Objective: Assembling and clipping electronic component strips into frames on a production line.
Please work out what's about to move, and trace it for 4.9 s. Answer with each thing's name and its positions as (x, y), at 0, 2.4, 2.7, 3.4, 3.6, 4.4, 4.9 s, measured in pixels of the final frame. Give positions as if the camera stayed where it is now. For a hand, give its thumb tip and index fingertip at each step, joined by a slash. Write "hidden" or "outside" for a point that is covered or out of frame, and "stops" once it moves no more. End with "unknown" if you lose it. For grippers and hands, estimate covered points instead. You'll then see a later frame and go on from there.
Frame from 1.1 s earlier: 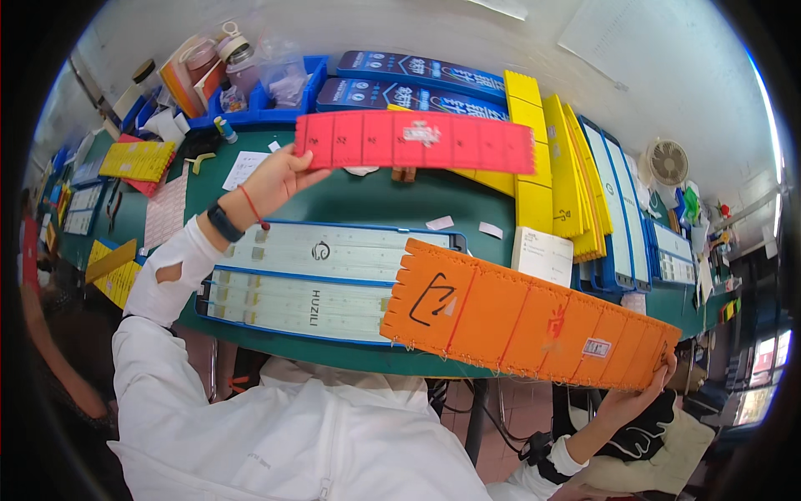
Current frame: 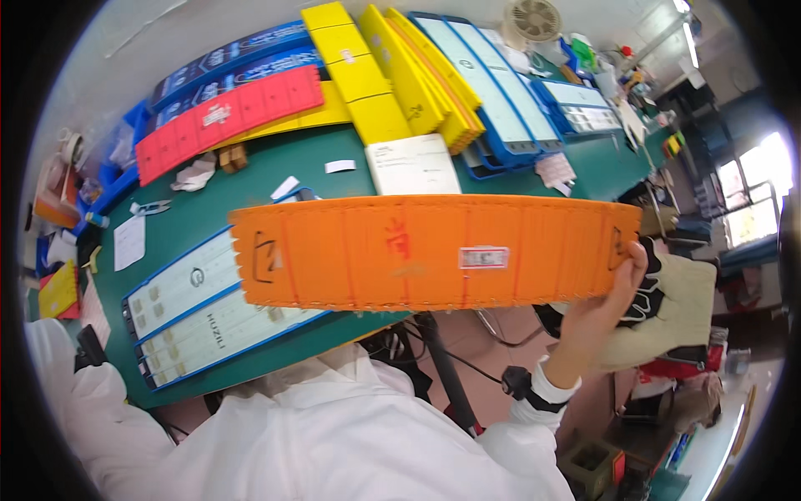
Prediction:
orange foam winding board: (438, 253) hidden (698, 330) (509, 291) (511, 276) (480, 297) (418, 322)
left hand: (121, 82)/(132, 21) (420, 303)/(441, 301) (415, 325)/(432, 301) (438, 341)/(450, 296) (435, 349)/(443, 299) (308, 348)/(306, 333) (284, 362)/(275, 354)

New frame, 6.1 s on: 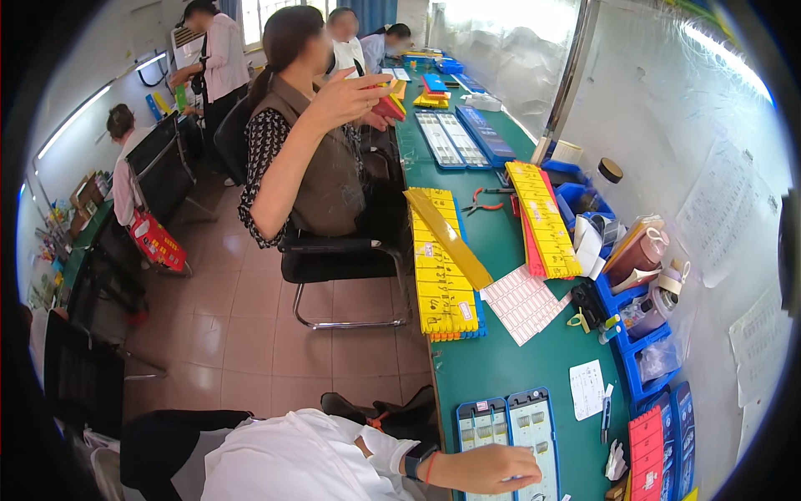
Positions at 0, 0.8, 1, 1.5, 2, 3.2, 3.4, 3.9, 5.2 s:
left hand: (533, 482)/(534, 480) (527, 438)/(528, 427) (512, 409)/(519, 387) (501, 407)/(523, 393) (497, 404)/(522, 390) (505, 407)/(514, 405) (505, 406)/(512, 404) outside outside
right hand: outside (559, 497)/(560, 496) (559, 479)/(560, 482) (524, 431)/(524, 433) (520, 414)/(518, 416) outside/(583, 498) outside outside outside

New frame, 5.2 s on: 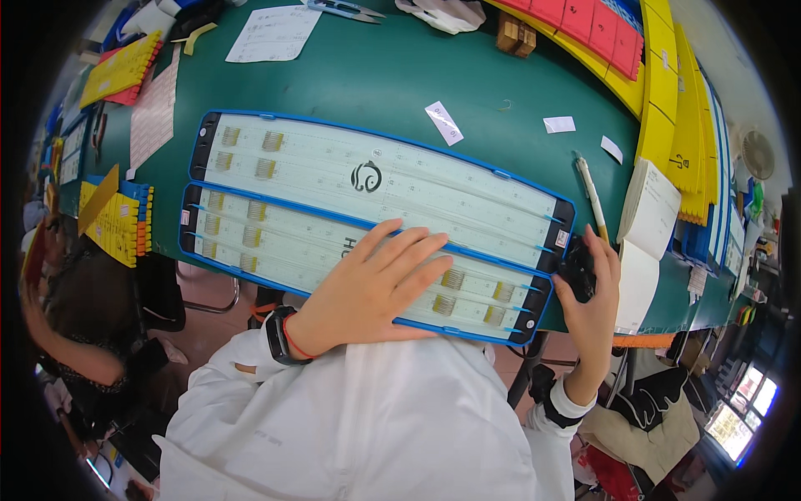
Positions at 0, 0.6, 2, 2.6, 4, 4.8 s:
black-handled cutting pliers: (577, 269) (588, 275) (531, 259) (532, 265) hidden (591, 259)
left hand: (430, 329)/(444, 263) (438, 325)/(439, 272) (437, 327)/(416, 291) (436, 328)/(413, 291) unknown
right hand: (561, 280)/(592, 229) (575, 266)/(623, 244) (594, 239)/(562, 247) (597, 242)/(569, 247) (518, 121)/(516, 109) (570, 167)/(562, 138)

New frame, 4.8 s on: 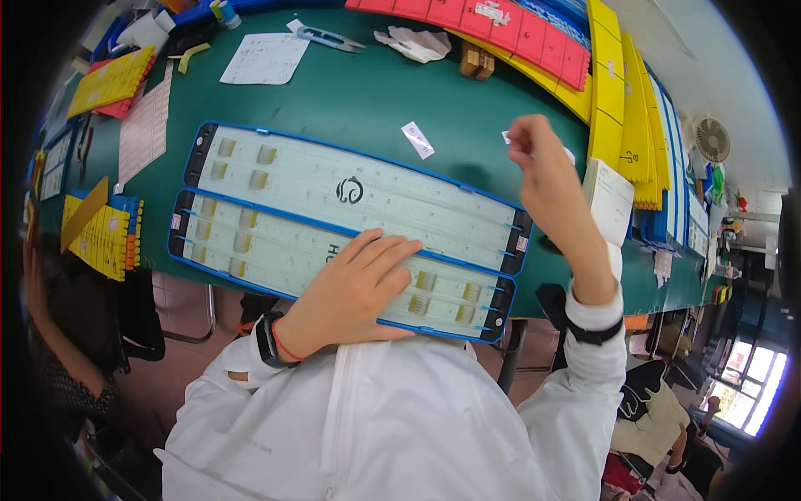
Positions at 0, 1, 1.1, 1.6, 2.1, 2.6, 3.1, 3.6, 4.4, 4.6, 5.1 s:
black-handled cutting pliers: (548, 244) (560, 234) (559, 231) (597, 255) (534, 262) (531, 264) (525, 263) (529, 265) (527, 264) (525, 264) (536, 269)
left hand: (408, 327)/(388, 292) (454, 340)/(446, 300) (458, 337)/(448, 298) (460, 333)/(445, 301) (457, 333)/(445, 300) (455, 334)/(442, 299) (453, 335)/(442, 299) (454, 332)/(442, 295) (463, 327)/(439, 299) stops
right hand: (520, 168)/(510, 142) (545, 247)/(568, 212) (540, 238)/(566, 203) (606, 263)/(613, 218) (583, 249)/(559, 242) (586, 252)/(559, 247) (583, 251)/(556, 247) (583, 256)/(558, 250) (581, 254)/(555, 249) (580, 254)/(553, 249) (589, 263)/(564, 253)

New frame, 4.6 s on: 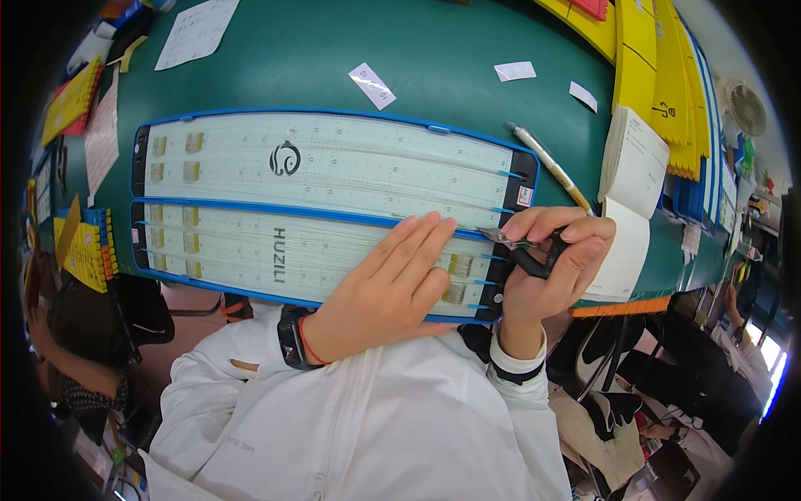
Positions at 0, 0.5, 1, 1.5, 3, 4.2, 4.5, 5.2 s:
black-handled cutting pliers: (531, 250) (544, 257) (545, 250) (542, 251) (530, 246) (563, 220) stops
left hand: (452, 315)/(418, 287) (451, 313)/(422, 279) (440, 320)/(410, 282) (440, 321)/(414, 284) (439, 315)/(414, 280) (433, 319)/(414, 281) (437, 411)/(460, 384) (179, 250)/(200, 257)
right hand: (606, 247)/(569, 233) (617, 259)/(583, 240) (615, 249)/(576, 227) (615, 246)/(580, 235) (607, 239)/(570, 232) (577, 312)/(582, 316) (478, 409)/(465, 419) (614, 78)/(604, 64)

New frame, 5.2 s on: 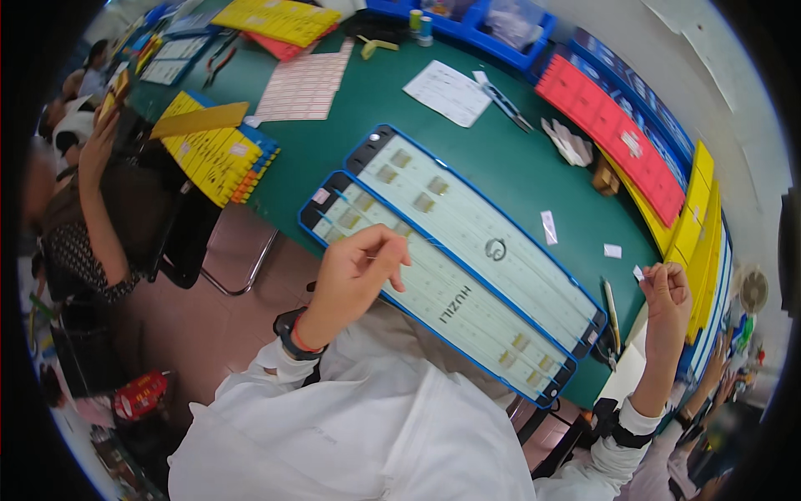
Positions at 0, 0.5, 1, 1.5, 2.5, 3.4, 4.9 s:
left hand: (401, 248)/(407, 264) (482, 310)/(482, 309) (336, 178)/(336, 157) (342, 184)/(349, 161) (342, 185)/(350, 161) (338, 192)/(361, 167) (487, 376)/(518, 324)
right hand: (662, 273)/(659, 263) (505, 325)/(501, 307) (480, 226)/(483, 226) (384, 177)/(391, 181) (383, 175)/(391, 180) (566, 224)/(567, 214) (591, 357)/(619, 328)

